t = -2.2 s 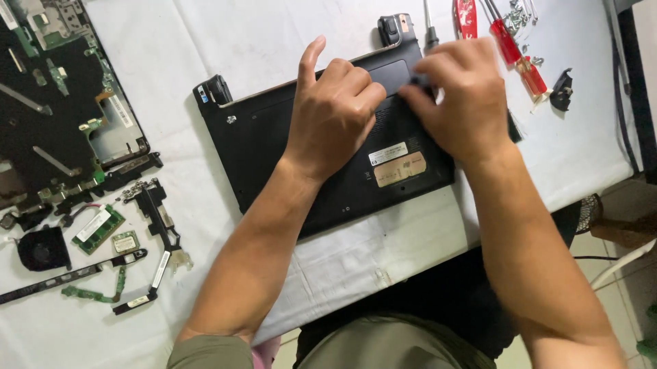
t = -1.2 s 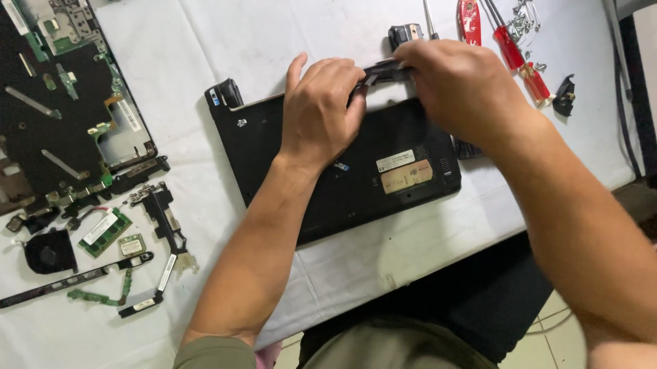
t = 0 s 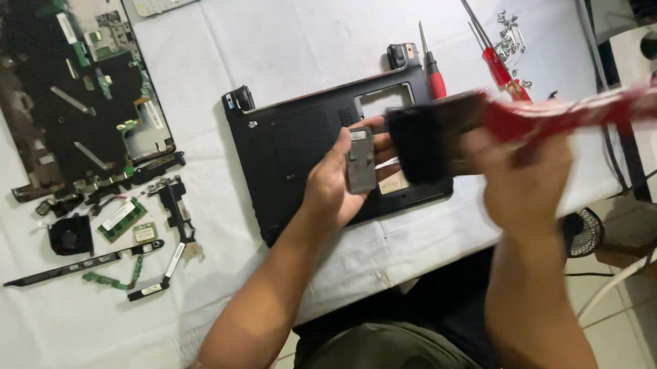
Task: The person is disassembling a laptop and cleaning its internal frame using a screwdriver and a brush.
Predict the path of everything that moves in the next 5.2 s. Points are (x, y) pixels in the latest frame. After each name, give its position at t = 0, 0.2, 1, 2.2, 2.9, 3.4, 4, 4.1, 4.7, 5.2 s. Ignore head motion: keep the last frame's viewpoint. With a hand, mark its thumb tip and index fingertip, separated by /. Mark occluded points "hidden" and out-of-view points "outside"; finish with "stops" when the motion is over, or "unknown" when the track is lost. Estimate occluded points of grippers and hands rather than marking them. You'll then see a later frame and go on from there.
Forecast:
red-handled paintbrush: (503, 121) (383, 202) (390, 231) (428, 220) (435, 229) (424, 236) (503, 189) (519, 185) (419, 240) (418, 244)
small rectangular cover panel: (360, 160) (350, 159) (359, 166) (357, 176) (378, 193) (373, 188) (384, 194) (391, 191) (363, 174) (344, 172)
left hand: (344, 129)/(381, 123) (332, 130)/(364, 125) (333, 133)/(387, 130) (339, 133)/(403, 140) (372, 151)/(437, 166) (338, 131)/(427, 150) (415, 184)/(436, 175) (421, 208)/(426, 206) (342, 135)/(362, 174) (309, 126)/(364, 139)
right hand: (478, 129)/(500, 121) (374, 206)/(367, 191) (367, 224)/(365, 207) (401, 219)/(404, 208) (405, 228)/(400, 216) (389, 231)/(386, 214) (468, 183)/(495, 156) (486, 190)/(521, 160) (389, 232)/(392, 214) (380, 241)/(383, 219)

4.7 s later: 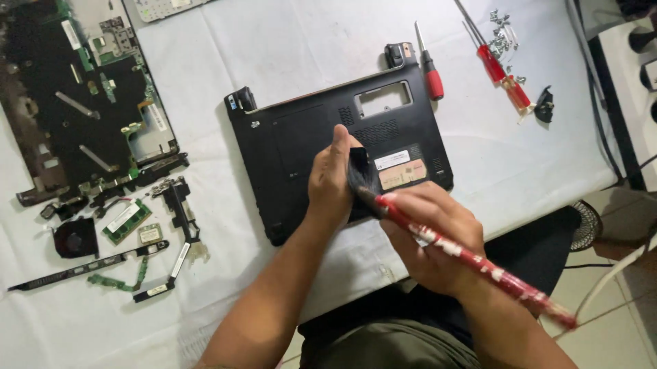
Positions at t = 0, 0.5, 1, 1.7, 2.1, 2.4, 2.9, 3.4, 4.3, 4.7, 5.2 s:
red-handled paintbrush: (416, 228) (414, 231) (420, 215) (500, 156) (492, 169) (506, 177) (523, 189) (558, 184) (523, 169) (524, 170) (518, 168)
small rectangular cover panel: (359, 167) (341, 166) (362, 154) (370, 158) (211, 206) (216, 206) (202, 195) stops
left hand: (337, 130)/(358, 168) (305, 122)/(359, 133) (347, 132)/(383, 112) (375, 166)/(393, 138) (195, 192)/(191, 181) (229, 202)/(196, 181) (214, 215)/(201, 184) (283, 195)/(272, 175) (338, 165)/(328, 165) (317, 151)/(325, 142) (306, 156)/(335, 136)
right hand: (387, 221)/(389, 202) (378, 229)/(380, 207) (377, 203)/(383, 190) (471, 151)/(502, 129) (467, 173)/(492, 152) (481, 181)/(507, 160) (493, 188)/(519, 168) (526, 179)/(553, 160) (486, 165)/(496, 158) stops

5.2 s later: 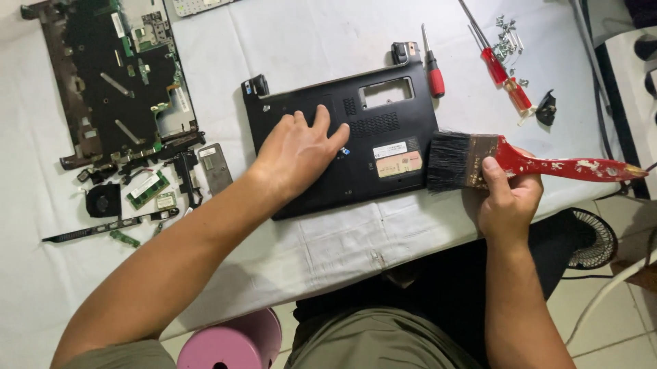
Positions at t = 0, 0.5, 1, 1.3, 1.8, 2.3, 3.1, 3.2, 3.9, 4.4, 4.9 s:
red-handled paintbrush: (515, 163) (514, 162) (512, 162) (510, 162) (451, 177) (384, 173) (384, 173) (384, 174) (374, 81) (282, 119) (303, 84)
black laptop bottom case: (344, 139) (344, 139) (344, 122) (343, 122) (337, 138) stops
square cover panel: (312, 123) (313, 117) (315, 102) (315, 98) (309, 117) (307, 117) (308, 108) (308, 108) (218, 83) (231, 86) (228, 82)
left hand: (312, 140)/(341, 124) (298, 143)/(326, 111) (315, 96)/(331, 89) (303, 96)/(308, 116) (311, 132)/(316, 126) (316, 137)/(322, 132) (292, 119)/(305, 99) (292, 117)/(304, 100) (216, 86)/(220, 81) (220, 97)/(229, 94) (217, 92)/(229, 95)
right hand: (487, 158)/(495, 149) (488, 158)/(498, 148) (488, 159)/(498, 149) (485, 159)/(499, 149) (430, 183)/(437, 176) (360, 176)/(366, 181) (362, 175)/(369, 182) (363, 176)/(370, 184) (346, 82)/(354, 73) (282, 131)/(267, 127) (297, 95)/(298, 86)

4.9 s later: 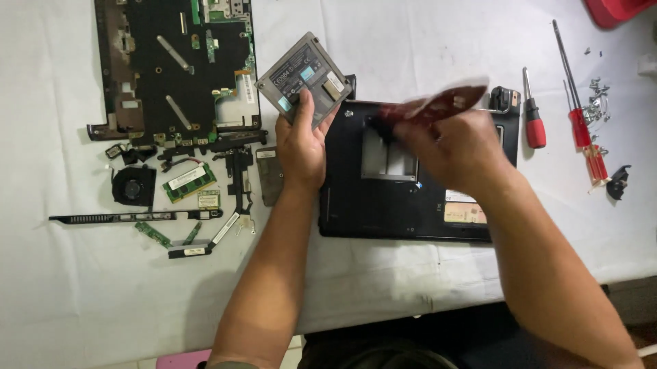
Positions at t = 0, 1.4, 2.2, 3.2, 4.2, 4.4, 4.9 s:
red-handled paintbrush: (411, 115) (354, 67) (558, 89) (533, 137) (502, 152) (425, 207) (489, 179)
square cover panel: (304, 82) (280, 79) (316, 75) (404, 116) (413, 130) (406, 126) (410, 117)
left hand: (300, 95)/(304, 97) (263, 96)/(282, 73) (311, 95)/(312, 130) (396, 124)/(415, 122) (381, 118)/(435, 127) (371, 111)/(424, 97) (356, 99)/(439, 117)
right hand: (405, 127)/(400, 114) (351, 90)/(358, 75) (542, 85)/(548, 75) (500, 121)/(520, 113) (471, 125)/(486, 111) (395, 209)/(394, 188) (447, 171)/(456, 153)

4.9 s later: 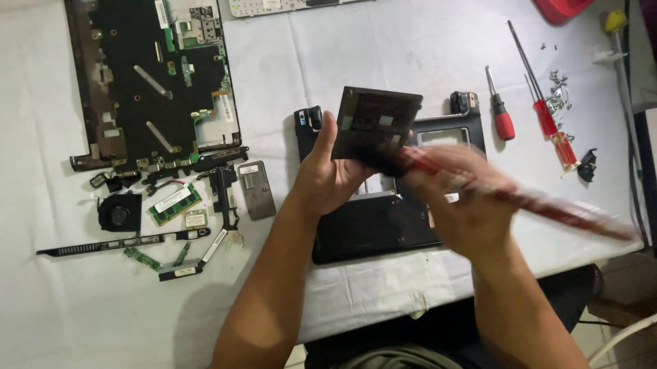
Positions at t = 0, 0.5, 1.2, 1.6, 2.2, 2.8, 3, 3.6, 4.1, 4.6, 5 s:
red-handled paintbrush: (452, 176) (479, 140) (393, 238) (431, 178) (404, 200) (377, 246) (439, 166) (443, 204) (581, 255) (584, 252) (587, 259)
square cover panel: (376, 125) (382, 141) (357, 157) (372, 161) (363, 158) (353, 155) (361, 157) (297, 136) (246, 184) (285, 270) (265, 292)
left hand: (323, 113)/(403, 122) (361, 127)/(388, 130) (321, 114)/(358, 85) (349, 118)/(396, 106) (335, 121)/(376, 95) (321, 115)/(372, 103) (329, 118)/(380, 103) (242, 104)/(299, 79) (285, 192)/(238, 157) (317, 287)/(299, 254) (303, 314)/(296, 281)
right hand: (413, 172)/(419, 155) (458, 145)/(459, 131) (363, 235)/(365, 218) (394, 163)/(406, 148) (384, 183)/(386, 171) (337, 232)/(338, 223) (414, 149)/(423, 134) (425, 200)/(414, 199) (580, 247)/(564, 247) (582, 245)/(566, 241) (586, 247)/(569, 248)

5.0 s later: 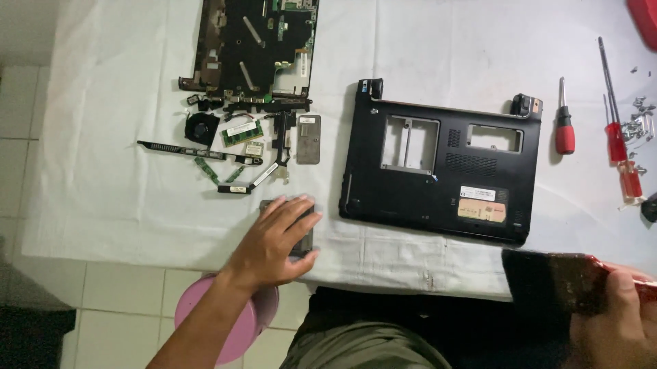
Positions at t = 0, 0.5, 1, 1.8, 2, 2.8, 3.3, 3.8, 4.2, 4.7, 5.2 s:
red-handled paintbrush: (621, 287) (625, 278) (540, 246) (410, 228) (419, 226) (368, 199) (426, 112) (404, 148) (504, 150) (523, 141) (529, 158)
square cover panel: (289, 228) (274, 212) (265, 209) stops
long rectangular cover panel: (388, 198) (388, 198) (386, 196) (346, 112) (355, 110) (338, 100) (340, 101) (345, 102) (405, 137) (418, 145) (410, 148)
left hand: (316, 248)/(319, 216) (304, 228)/(300, 205) (386, 228)/(421, 174) (327, 95)/(358, 80) (331, 93)/(372, 85) (307, 81)/(348, 74) (315, 83)/(351, 76) (319, 80)/(354, 72) (391, 107)/(430, 117) (404, 120)/(451, 131) (404, 122)/(447, 127)
right hand: (624, 273)/(603, 272) (618, 267)/(622, 262) (528, 240)/(525, 231) (401, 216)/(392, 205) (394, 214)/(386, 196) (366, 180)/(351, 175) (423, 114)/(420, 115) (402, 148)/(396, 142) (470, 136)/(490, 114) (491, 125)/(508, 108) (490, 133)/(506, 119)

